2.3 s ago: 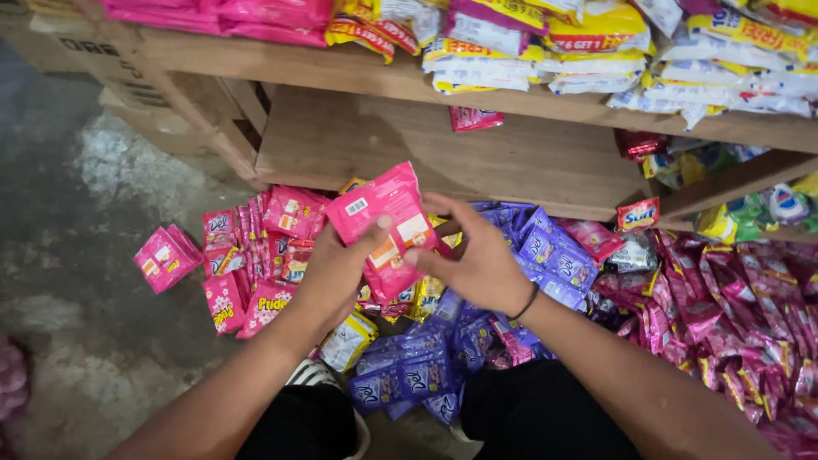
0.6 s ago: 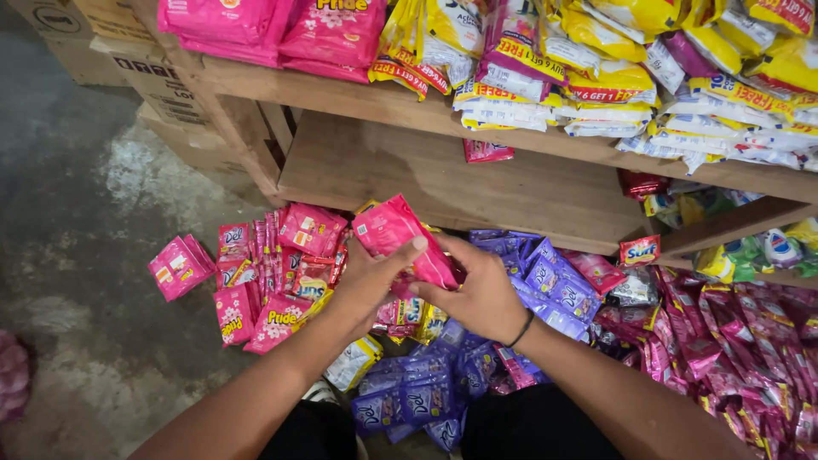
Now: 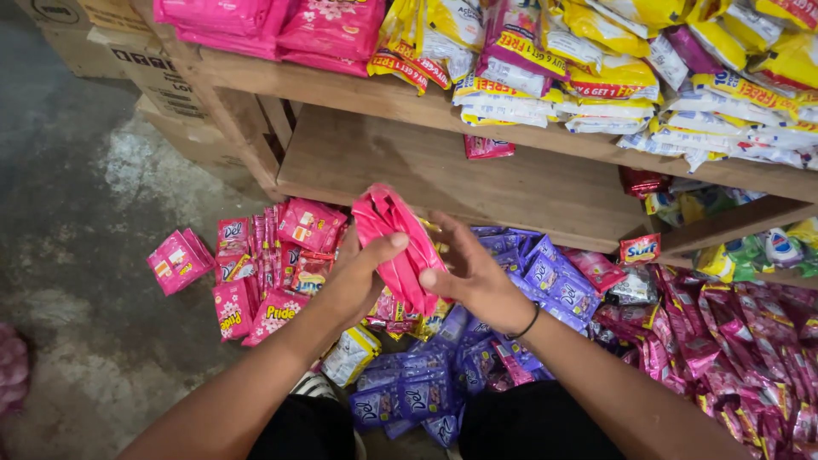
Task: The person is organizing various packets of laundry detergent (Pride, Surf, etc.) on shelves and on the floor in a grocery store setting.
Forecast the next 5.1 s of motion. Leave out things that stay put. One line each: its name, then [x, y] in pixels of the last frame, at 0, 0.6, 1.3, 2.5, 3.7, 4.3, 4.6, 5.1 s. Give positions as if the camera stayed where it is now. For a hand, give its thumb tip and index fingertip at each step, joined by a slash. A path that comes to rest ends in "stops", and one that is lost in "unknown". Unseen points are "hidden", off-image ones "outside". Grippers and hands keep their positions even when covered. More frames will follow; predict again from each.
pink Pride detergent sachet bundle: [396, 249] [397, 256] [444, 210] [353, 86] hidden hidden hidden hidden
pink Pride detergent sachet bundle: [277, 316] [277, 316] [277, 316] [277, 316] [277, 316] [278, 317] [285, 310] [352, 234]
left hand: [398, 239]/[399, 209] [402, 235]/[405, 214] [430, 253]/[401, 203] [330, 144]/[317, 122] [269, 105]/[268, 121] [275, 324]/[253, 317] [289, 311]/[263, 299] [339, 237]/[328, 213]
right hand: [423, 274]/[433, 216] [419, 273]/[419, 228] [456, 231]/[452, 213] [438, 235]/[437, 196] [443, 252]/[437, 231] [430, 349]/[410, 304] [423, 341]/[406, 297] [413, 319]/[408, 261]

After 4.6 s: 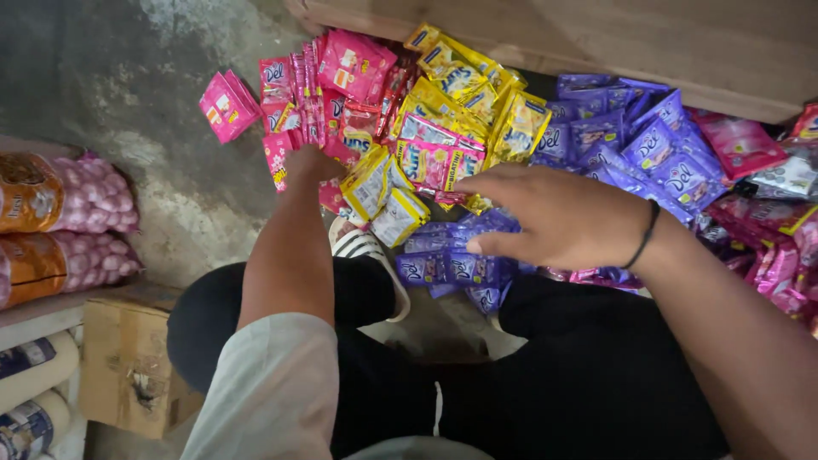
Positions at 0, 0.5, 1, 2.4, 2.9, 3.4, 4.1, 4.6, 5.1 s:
pink Pride detergent sachet bundle: [332, 176] [378, 98] [581, 113] [464, 174] [466, 130] [377, 167] [577, 34] hidden hidden
left hand: [342, 175]/[314, 160] [376, 92]/[364, 54] [492, 37]/[493, 14] [491, 73]/[546, 74] [439, 25]/outside [459, 44]/[474, 16] [527, 116]/[508, 39] [524, 122]/[496, 32] [496, 131]/[532, 63]
right hand: [476, 250]/[460, 186] [464, 221]/[466, 134] [492, 146]/[542, 49] [440, 254]/[538, 33] [478, 162]/[533, 43] [469, 194]/[493, 74] [566, 83]/[566, 57] [564, 82]/[546, 31] [619, 63]/[581, 10]

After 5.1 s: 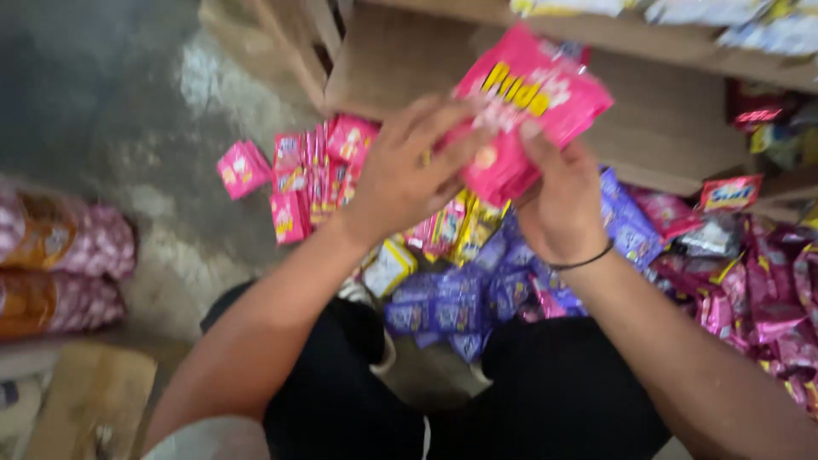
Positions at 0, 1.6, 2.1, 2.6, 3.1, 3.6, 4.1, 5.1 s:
pink Pride detergent sachet bundle: [524, 112] outside outside hidden hidden hidden outside outside
pink Pride detergent sachet bundle: [289, 217] [289, 217] [289, 217] [275, 226] [280, 158] [423, 142] [419, 128] [447, 105]
left hand: [468, 171]/[488, 123] [290, 269]/[292, 268] [305, 251]/[318, 252] [284, 238]/[283, 236] [257, 139]/[288, 128] [408, 103]/[404, 80] [382, 112]/[394, 83] [393, 134]/[366, 42]
right hand: [537, 131]/[517, 106] outside outside unknown

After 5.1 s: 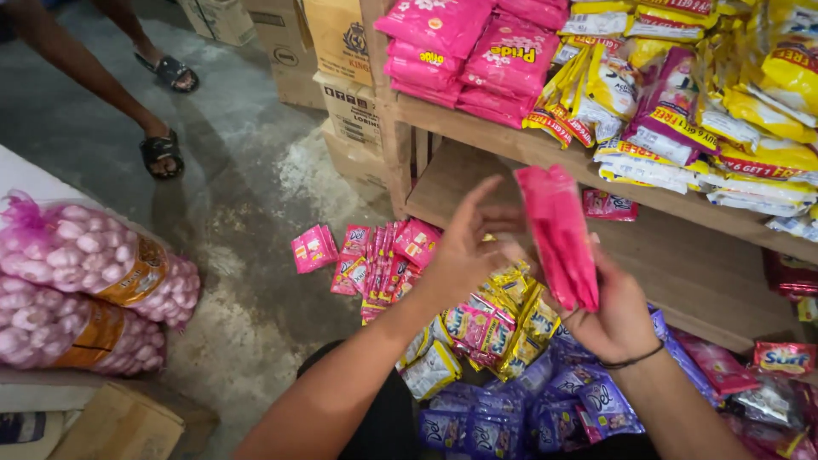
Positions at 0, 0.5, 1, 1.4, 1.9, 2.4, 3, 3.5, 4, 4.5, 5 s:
pink Pride detergent sachet bundle: [560, 238] [527, 231] [525, 238] [517, 240] [525, 246] [513, 252] [513, 254] [524, 246] [519, 258] [569, 255] [621, 259]
left hand: [517, 253]/[498, 183] [508, 250]/[503, 205] [501, 240]/[511, 220] [505, 238]/[513, 223] [471, 220]/[510, 225] [500, 234]/[504, 230] [497, 235]/[505, 233] [517, 255]/[499, 231] [499, 246]/[509, 238] [490, 236]/[515, 239] [544, 235]/[566, 235]
right hand: [592, 241]/[556, 237] [506, 294]/[538, 218] [526, 272]/[536, 227] [528, 268]/[534, 224] [524, 260]/[513, 244] [508, 272]/[509, 256] [506, 281]/[509, 256] [510, 281]/[525, 250] [481, 309]/[523, 233] [497, 313]/[540, 232] [568, 298]/[593, 255]

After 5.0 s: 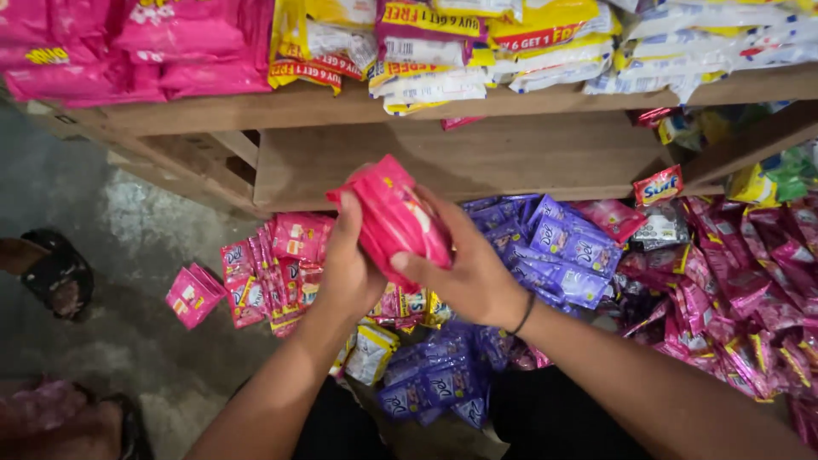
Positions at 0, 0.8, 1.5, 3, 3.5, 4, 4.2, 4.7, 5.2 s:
pink Pride detergent sachet bundle: [394, 222] [450, 232] [413, 236] [116, 23] hidden hidden hidden hidden hidden
pink Pride detergent sachet bundle: [194, 294] [194, 294] [194, 294] [194, 294] [194, 294] [194, 294] [194, 294] [194, 294] [201, 271]
left hand: [347, 198]/[385, 177] [376, 204]/[404, 177] [383, 239]/[361, 211] [198, 25]/outside unknown
right hand: [397, 264]/[416, 191] [450, 278]/[441, 237] [430, 231]/[420, 219] [386, 281]/[382, 232] [397, 292]/[389, 248] [418, 344]/[403, 295] [423, 338]/[411, 291] [441, 328]/[432, 289] [470, 328]/[464, 293]

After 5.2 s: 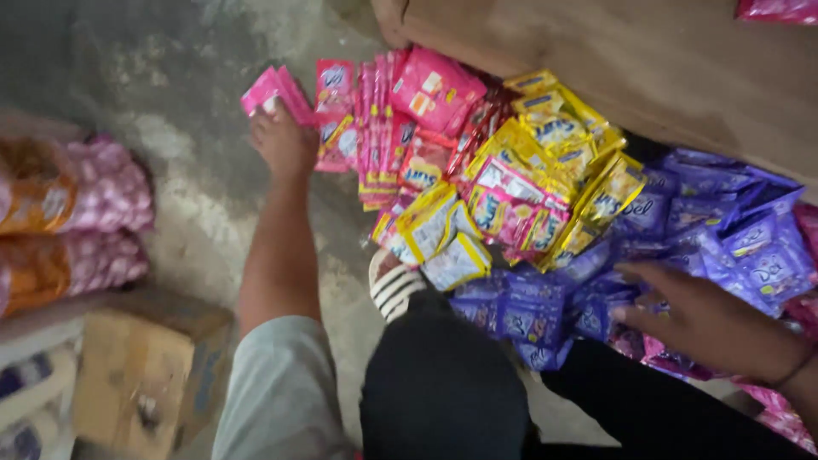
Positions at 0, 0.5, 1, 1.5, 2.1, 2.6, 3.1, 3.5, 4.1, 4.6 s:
pink Pride detergent sachet bundle: [276, 97] [275, 109] hidden hidden outside outside outside outside hidden hidden
left hand: [315, 130]/[273, 102] [287, 141]/[256, 128] [320, 136]/[384, 111] [697, 174]/[664, 146] [759, 215]/[742, 148] [754, 261]/[763, 208] [708, 259]/[720, 199] [746, 245]/[745, 189] outside unknown
right hand: [614, 319]/[612, 268] [596, 313]/[595, 265] [573, 323]/[582, 244] [747, 273]/[776, 210] [727, 318]/[777, 218] outside outside [806, 290]/outside [797, 287]/outside [709, 292]/[723, 226]

